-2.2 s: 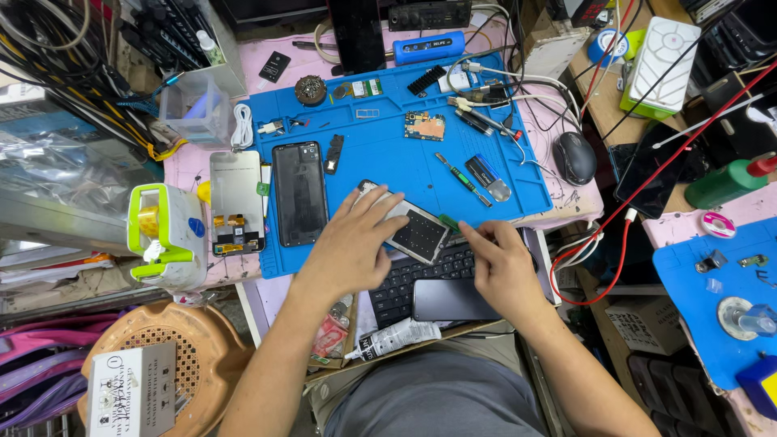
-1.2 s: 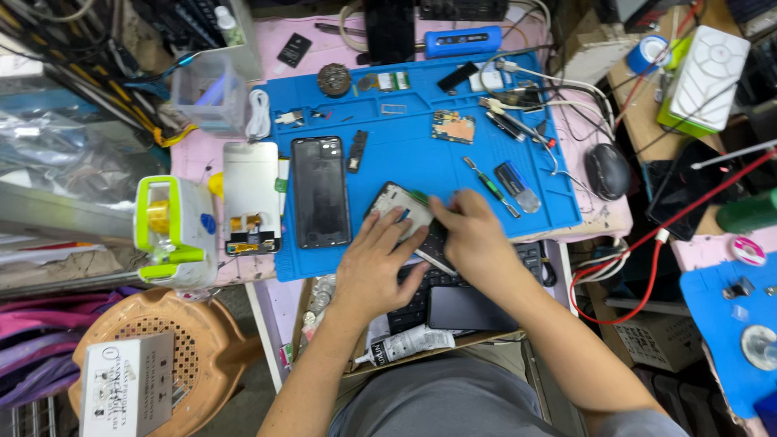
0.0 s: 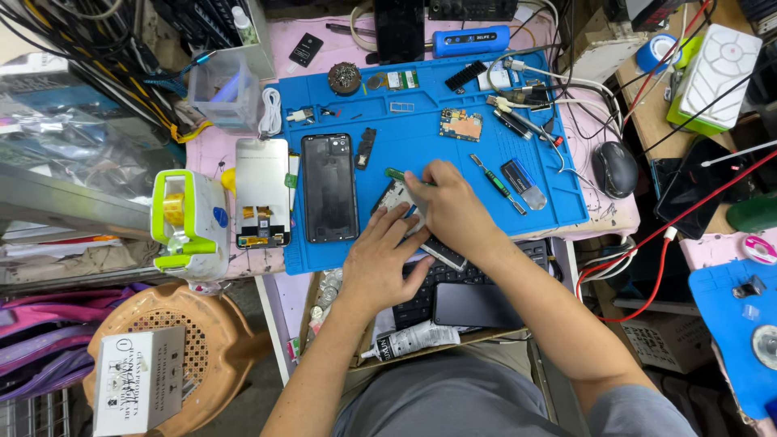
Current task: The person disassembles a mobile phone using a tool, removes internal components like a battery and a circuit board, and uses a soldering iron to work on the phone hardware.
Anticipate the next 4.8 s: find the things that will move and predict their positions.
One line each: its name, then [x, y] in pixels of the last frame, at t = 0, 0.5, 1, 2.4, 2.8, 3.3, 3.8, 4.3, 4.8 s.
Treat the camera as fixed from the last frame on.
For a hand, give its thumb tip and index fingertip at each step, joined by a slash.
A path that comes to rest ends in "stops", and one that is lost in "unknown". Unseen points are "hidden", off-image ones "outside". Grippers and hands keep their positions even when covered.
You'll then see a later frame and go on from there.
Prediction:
green cleaning brush: [415, 186] [503, 193] [503, 220] stops
green and silver scraper tool: [498, 183] [498, 183] [492, 180] [425, 200] [420, 197] [421, 196] hidden hidden hidden
right hand: [427, 196]/[408, 178] [503, 204]/[499, 177] [494, 186]/[495, 171] [432, 210]/[421, 189] [432, 213]/[423, 192] [433, 212]/[424, 193] [426, 205]/[417, 186] [425, 204]/[414, 187] [423, 192]/[404, 179]

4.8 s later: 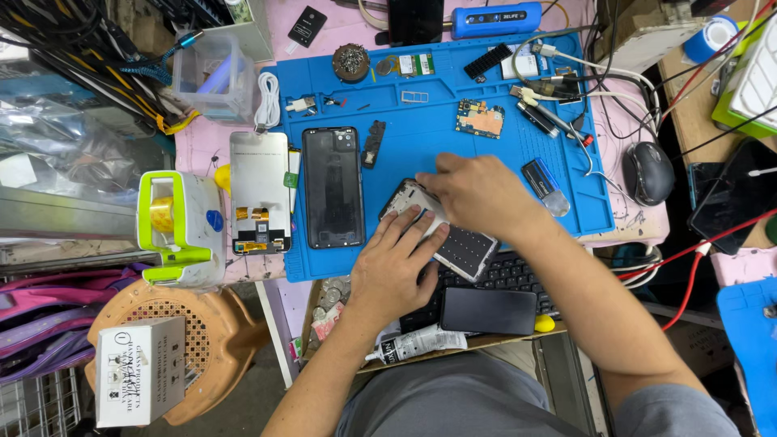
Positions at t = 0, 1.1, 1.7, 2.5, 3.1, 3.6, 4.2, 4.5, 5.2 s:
green and silver scraper tool: hidden [551, 190] [551, 190] [544, 187] [533, 242] [491, 331] [517, 299] [499, 277] [499, 271]
left hand: [430, 261]/[443, 228] [428, 287]/[444, 256] [441, 294]/[458, 242] [474, 238]/[426, 186] [423, 224]/[389, 175] [466, 318]/[449, 317] [421, 290]/[457, 249] [440, 282]/[464, 243] [444, 281]/[466, 240]
right hand: [439, 196]/[419, 179] [556, 213]/[555, 202] [551, 243]/[552, 232] [551, 197]/[547, 177] [539, 246]/[539, 232] [493, 336]/[492, 319] [510, 300]/[506, 269] [496, 293]/[493, 262] [496, 295]/[494, 266]

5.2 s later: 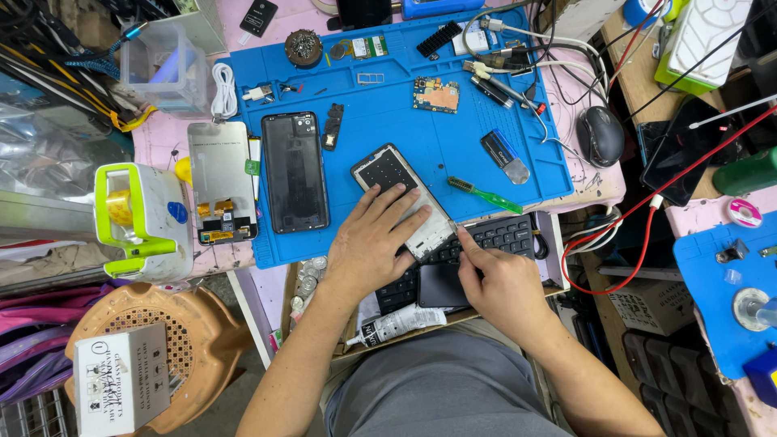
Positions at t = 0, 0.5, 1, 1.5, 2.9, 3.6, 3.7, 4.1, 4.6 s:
green and silver scraper tool: [461, 233] [460, 235] [460, 233] [460, 232] hidden hidden hidden [460, 163] [515, 171]
left hand: [412, 251]/[428, 207] [415, 249]/[428, 207] [415, 248]/[429, 207] [413, 247]/[430, 206] [411, 249]/[423, 213] [413, 246]/[428, 208] [411, 245]/[427, 206] [400, 243]/[429, 205] [436, 198]/[379, 154]
right hand: [463, 259]/[458, 231] [465, 264]/[462, 234] [463, 263]/[460, 233] [466, 262]/[461, 230] [430, 203]/[419, 177] [420, 158]/[394, 146] [423, 154]/[394, 145] [441, 173]/[432, 138] [497, 174]/[506, 163]

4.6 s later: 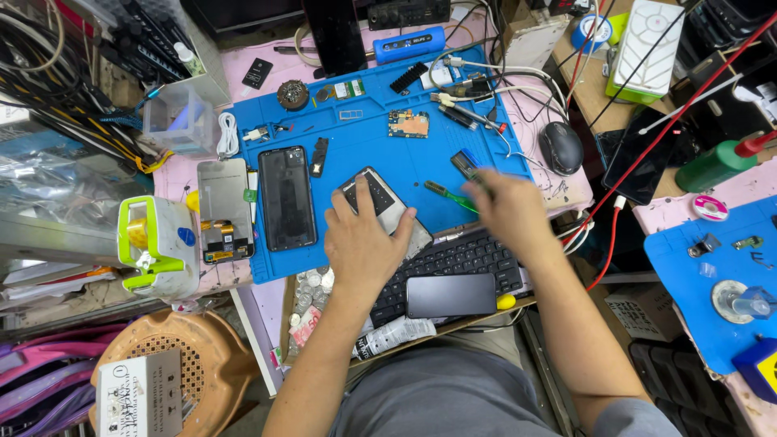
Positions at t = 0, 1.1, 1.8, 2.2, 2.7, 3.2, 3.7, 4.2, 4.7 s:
silver and black phone midframe: [385, 214] [363, 217] [361, 221] stops
green and silver scraper tool: [481, 185] [470, 200] [418, 212] [418, 211] hidden hidden hidden hidden hidden
left hand: [413, 214]/[359, 178] [375, 250]/[387, 200] [401, 232]/[398, 200] stops
right hand: [467, 188]/[475, 179] [461, 203]/[467, 193] [423, 228]/[421, 207] [421, 224]/[418, 205] [419, 224]/[416, 205] [422, 228]/[418, 207] [421, 224]/[412, 200] [416, 210]/[404, 189] [413, 201]/[399, 181]

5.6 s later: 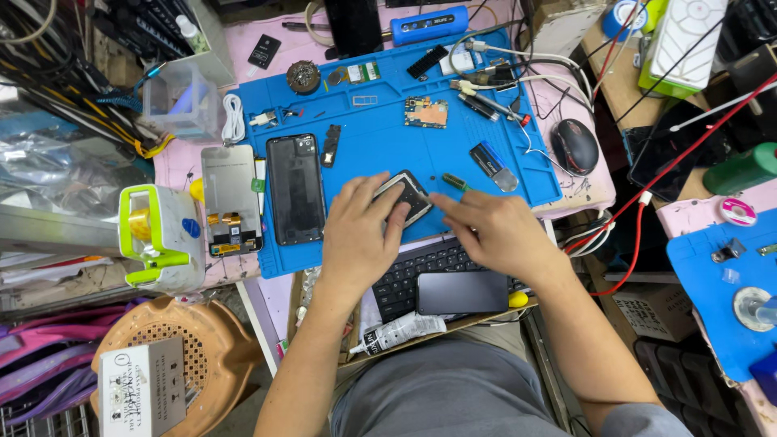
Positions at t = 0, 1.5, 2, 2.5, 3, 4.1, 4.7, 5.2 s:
silver and black phone midframe: [380, 210] [376, 167] [391, 167] [394, 172] [402, 176] [435, 218] [422, 219] [387, 197]
green and silver scraper tool: [452, 218] [516, 149] stops
left hand: [411, 211]/[405, 191] [340, 158]/[383, 136] [358, 170]/[387, 148] [426, 235]/[387, 160] [432, 240]/[393, 164] [444, 281]/[420, 198] [443, 276]/[412, 210] [424, 256]/[378, 192]
right hand: [447, 222]/[431, 196] [462, 207]/[455, 195] [438, 222]/[429, 211] [451, 229]/[443, 226] [451, 231]/[449, 219] [467, 215]/[481, 203] [454, 221]/[462, 205] [445, 257]/[441, 239]

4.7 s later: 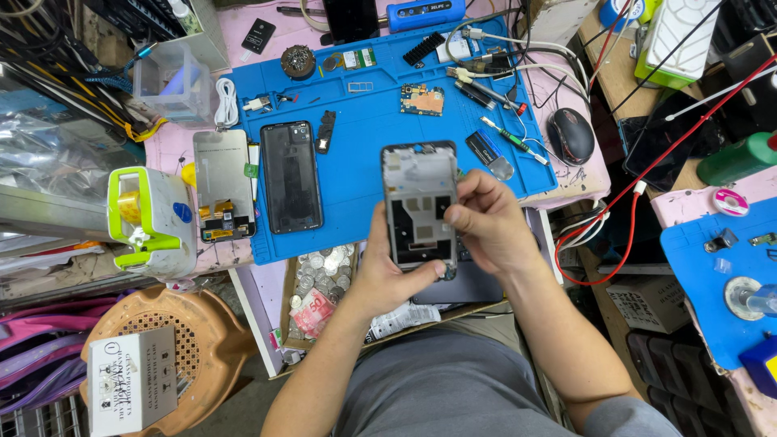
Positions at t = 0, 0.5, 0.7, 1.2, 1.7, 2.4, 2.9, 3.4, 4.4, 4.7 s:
silver and black phone midframe: [420, 209] [385, 186] [386, 184] [387, 185] [408, 201] [421, 225] [377, 191] [400, 174] stops
left hand: [441, 267]/[411, 200] [422, 245]/[376, 181] [423, 244]/[374, 177] [427, 249]/[373, 182] [439, 268]/[396, 201] [441, 284]/[408, 218] [420, 250]/[368, 188] [388, 219]/[382, 179] [404, 238]/[406, 234] [420, 242]/[419, 234]
right hand: [452, 211]/[461, 195] [442, 248]/[440, 230] [455, 239]/[440, 228] [451, 240]/[446, 225] [455, 226]/[454, 206] [464, 209]/[462, 190] [443, 256]/[435, 231] [452, 224]/[442, 219] [445, 235]/[437, 213] [441, 240]/[435, 218]

